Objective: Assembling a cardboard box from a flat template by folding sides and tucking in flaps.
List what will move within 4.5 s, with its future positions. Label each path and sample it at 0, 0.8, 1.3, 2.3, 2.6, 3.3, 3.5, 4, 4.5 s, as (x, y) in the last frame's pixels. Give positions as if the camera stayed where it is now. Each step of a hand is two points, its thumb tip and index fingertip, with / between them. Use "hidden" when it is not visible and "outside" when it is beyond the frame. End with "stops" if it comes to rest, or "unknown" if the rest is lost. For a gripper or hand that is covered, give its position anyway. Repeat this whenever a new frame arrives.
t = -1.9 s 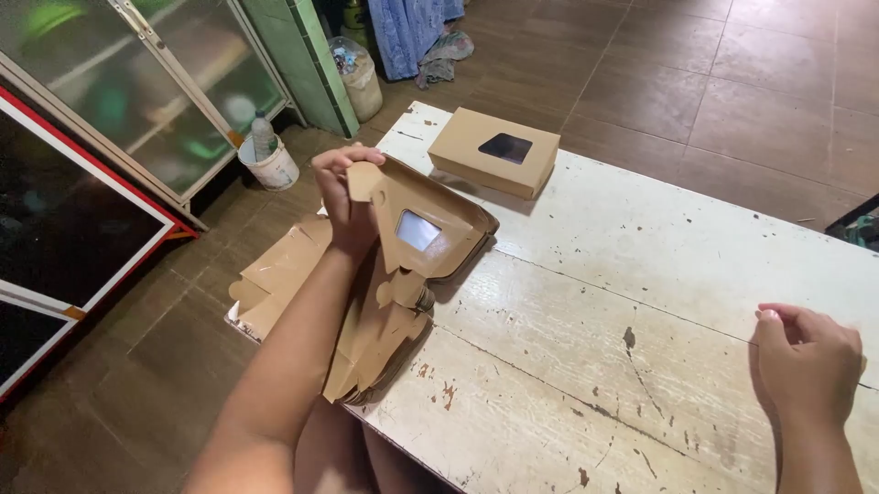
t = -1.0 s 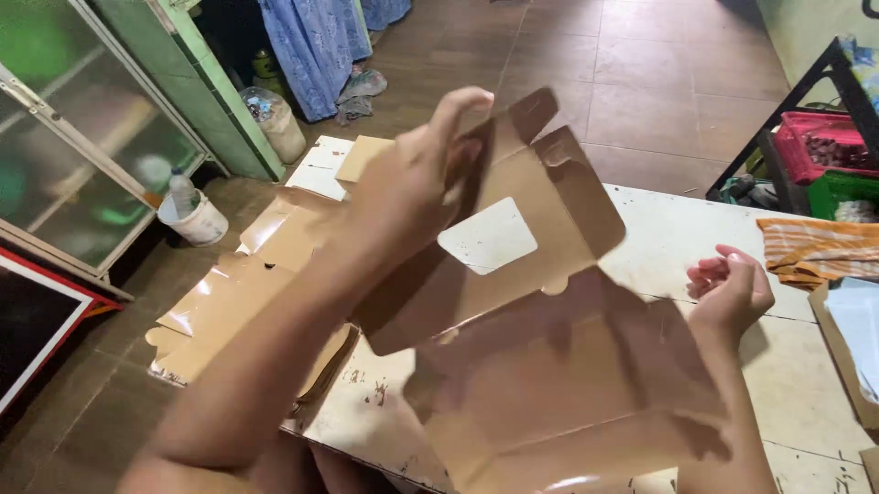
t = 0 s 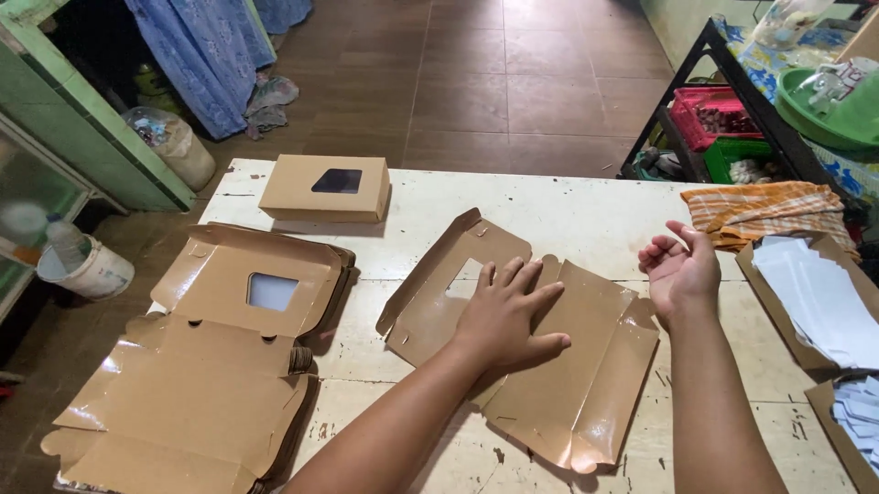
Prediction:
brown cardboard box template with window: (519, 336) (511, 329) (511, 326) (511, 328) (511, 326) (509, 329) (510, 331) (514, 339) (531, 360)
left hand: (570, 343)/(562, 287) (565, 330)/(555, 283) (556, 321)/(552, 283) (534, 295)/(509, 255) (534, 294)/(510, 255) (532, 297)/(510, 255) (533, 297)/(510, 255) (538, 304)/(518, 261) (533, 313)/(549, 301)
right hand: (683, 232)/(670, 225) (620, 283)/(609, 286) (604, 337)/(610, 325) (616, 297)/(618, 283) (590, 308)/(599, 315) (573, 323)/(587, 333) (569, 326)/(586, 333) (606, 313)/(586, 278) (623, 297)/(622, 284)

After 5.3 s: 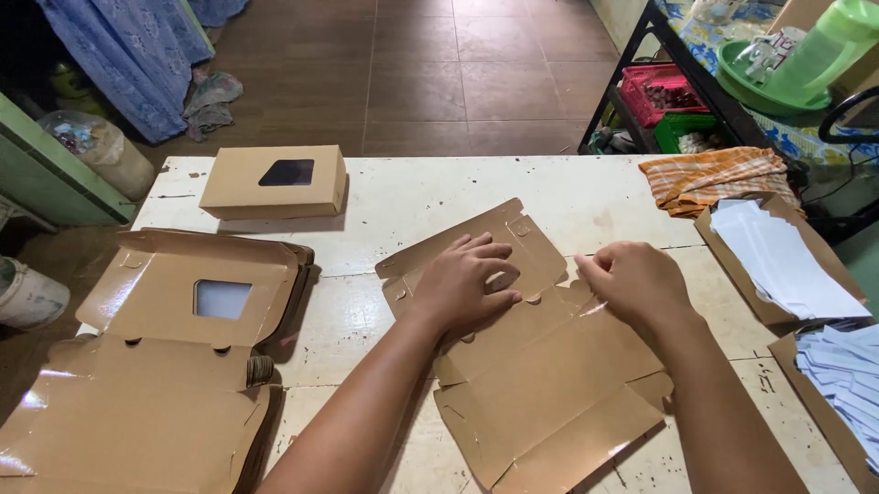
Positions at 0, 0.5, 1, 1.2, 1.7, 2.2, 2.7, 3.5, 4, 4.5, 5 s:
brown cardboard box template with window: (516, 343) (512, 343) (513, 344) (512, 344) (512, 341) (517, 338) (517, 344) (519, 352) (519, 352) (516, 353) (516, 368)
left hand: (516, 301)/(515, 278) (517, 300)/(517, 277) (519, 300)/(516, 279) (519, 301)/(517, 277) (520, 299)/(518, 278) (518, 296)/(505, 259) (513, 295)/(514, 261) (512, 298)/(518, 261) (514, 297)/(519, 262) (515, 300)/(520, 267) (519, 292)/(528, 277)
right hand: (585, 263)/(593, 295) (544, 313)/(548, 316) (541, 316)/(544, 319) (540, 316)/(545, 317) (564, 297)/(562, 291) (585, 291)/(571, 284) (552, 276)/(551, 264) (535, 295)/(526, 268) (543, 285)/(535, 259) (559, 256)/(563, 257) (558, 249)/(548, 237)

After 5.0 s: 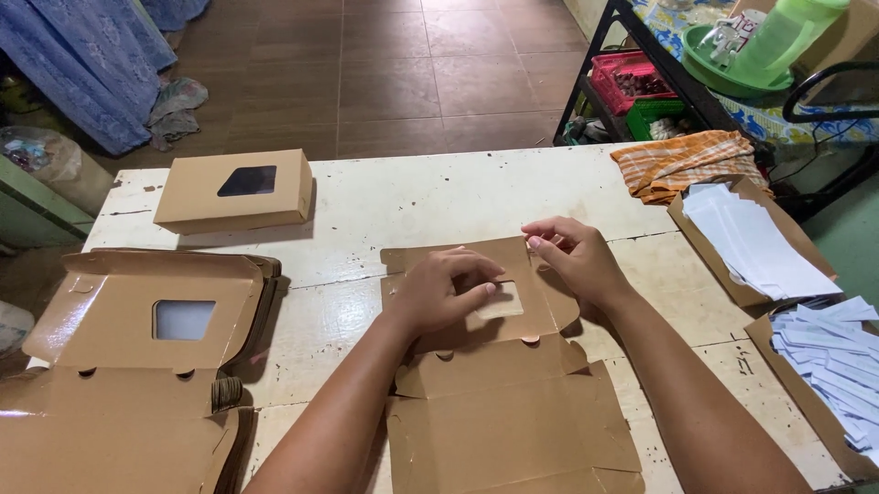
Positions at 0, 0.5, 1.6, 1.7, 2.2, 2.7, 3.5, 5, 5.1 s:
brown cardboard box template with window: (494, 368) (491, 370) (496, 350) (495, 349) (492, 347) (488, 352) (490, 356) (501, 354) (500, 355)
left hand: (491, 291)/(500, 274) (487, 287)/(500, 274) (418, 241)/(412, 195) (420, 247)/(410, 197) (441, 257)/(439, 214) (415, 245)/(436, 249) (416, 247)/(436, 240) (470, 288)/(476, 238) (470, 288)/(473, 232)
right hand: (530, 243)/(520, 231) (518, 255)/(517, 254) (505, 275)/(495, 238) (506, 274)/(493, 237) (510, 276)/(488, 239) (504, 271)/(492, 238) (509, 262)/(500, 253) (497, 301)/(479, 258) (491, 311)/(479, 260)

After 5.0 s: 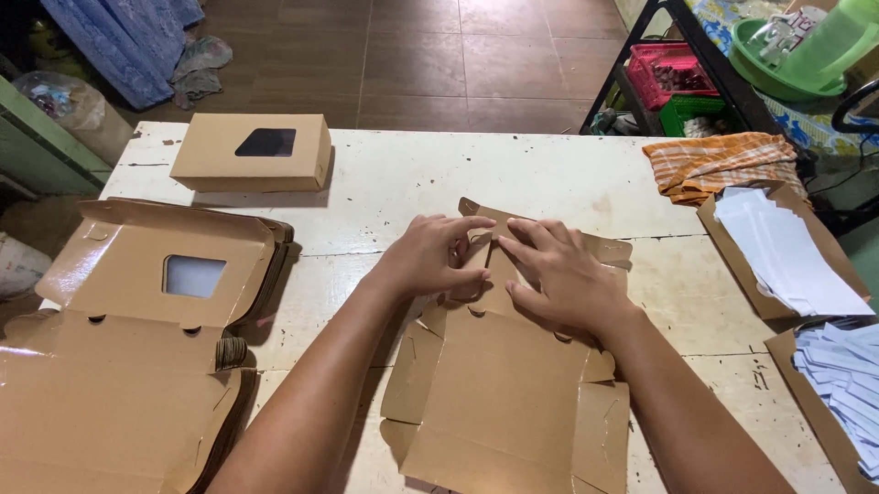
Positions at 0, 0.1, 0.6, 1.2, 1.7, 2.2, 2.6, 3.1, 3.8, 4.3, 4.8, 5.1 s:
brown cardboard box template with window: (510, 343) (509, 344) (501, 342) (515, 313) (514, 312) (512, 313) (516, 304) (539, 287) (543, 284) (543, 284) (549, 285) (558, 275)
left hand: (485, 273)/(496, 223) (485, 273)/(494, 216) (439, 248)/(446, 204) (481, 278)/(501, 245) (492, 280)/(509, 237) (452, 244)/(468, 202) (452, 249)/(454, 199) (479, 252)/(489, 210) (453, 294)/(494, 237) (435, 228)/(448, 192) (431, 217)/(430, 190) (428, 221)/(434, 201)
right hand: (511, 289)/(497, 244) (504, 299)/(496, 246) (481, 361)/(474, 277) (486, 302)/(503, 238) (486, 301)/(510, 252) (485, 323)/(490, 249) (483, 329)/(496, 243) (492, 299)/(522, 227) (499, 294)/(529, 223) (500, 305)/(515, 229) (494, 315)/(497, 245) (498, 298)/(512, 235)

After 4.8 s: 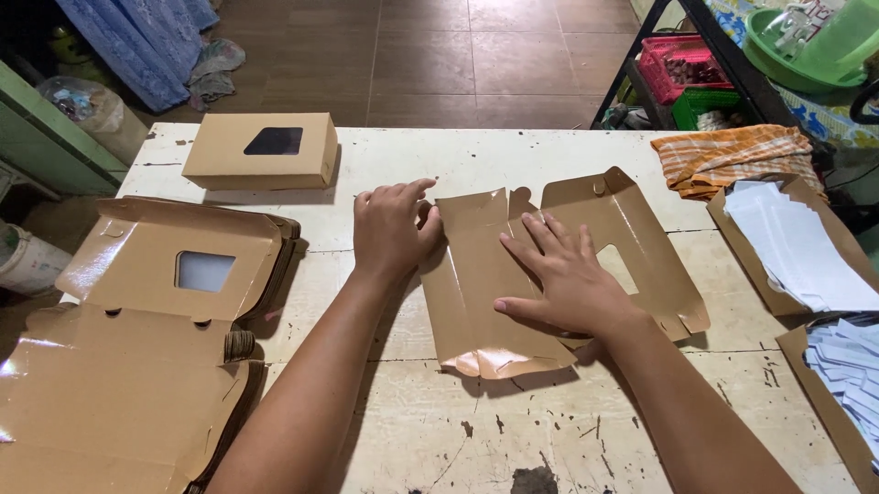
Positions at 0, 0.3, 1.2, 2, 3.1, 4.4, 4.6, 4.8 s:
brown cardboard box template with window: (552, 280) (561, 269) (560, 268) (553, 273) (550, 276) (576, 265) stops
left hand: (434, 212)/(433, 186) (431, 216)/(437, 197) (434, 230)/(441, 225) (433, 210)/(434, 172) (457, 278)/(499, 245) (507, 277)/(525, 259) (494, 283)/(521, 260) (493, 287)/(520, 260)
right hand: (496, 309)/(500, 240) (500, 292)/(515, 230) (500, 294)/(516, 232) (486, 370)/(481, 267) (546, 276)/(533, 238) (524, 299)/(511, 254) (528, 306)/(515, 264) (542, 330)/(530, 292)

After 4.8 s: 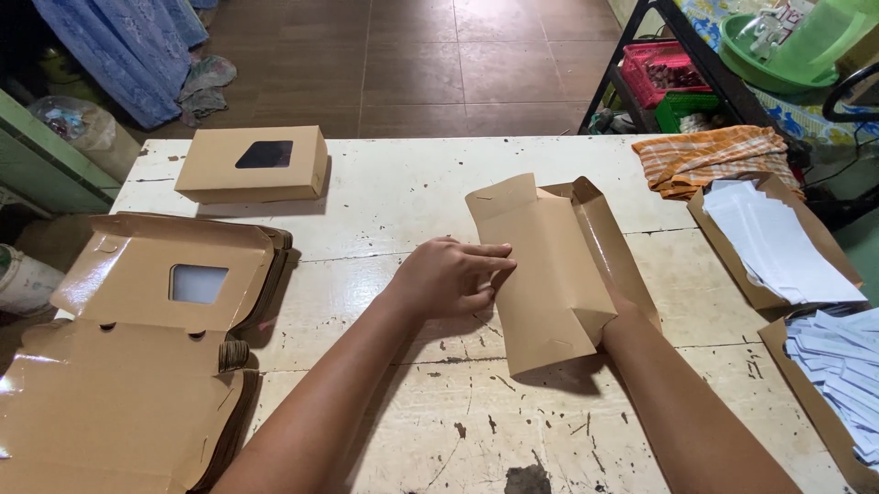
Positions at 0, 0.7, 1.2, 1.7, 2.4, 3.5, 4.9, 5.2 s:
brown cardboard box template with window: (566, 270) (560, 265) (567, 263) (480, 341) (484, 306) (566, 281) (481, 272) (471, 274)
left hand: (485, 293)/(511, 266) (503, 277)/(503, 261) (502, 278)/(507, 255) (429, 212)/(426, 176) (413, 225)/(420, 217) (538, 315)/(537, 221) (466, 287)/(438, 232) (490, 291)/(498, 231)
right hand: (536, 334)/(523, 296) (533, 364)/(522, 324) (485, 336)/(472, 285) (482, 359)/(455, 315) (504, 342)/(503, 313) (504, 313)/(513, 260) (573, 219)/(597, 206) (569, 225)/(568, 213)

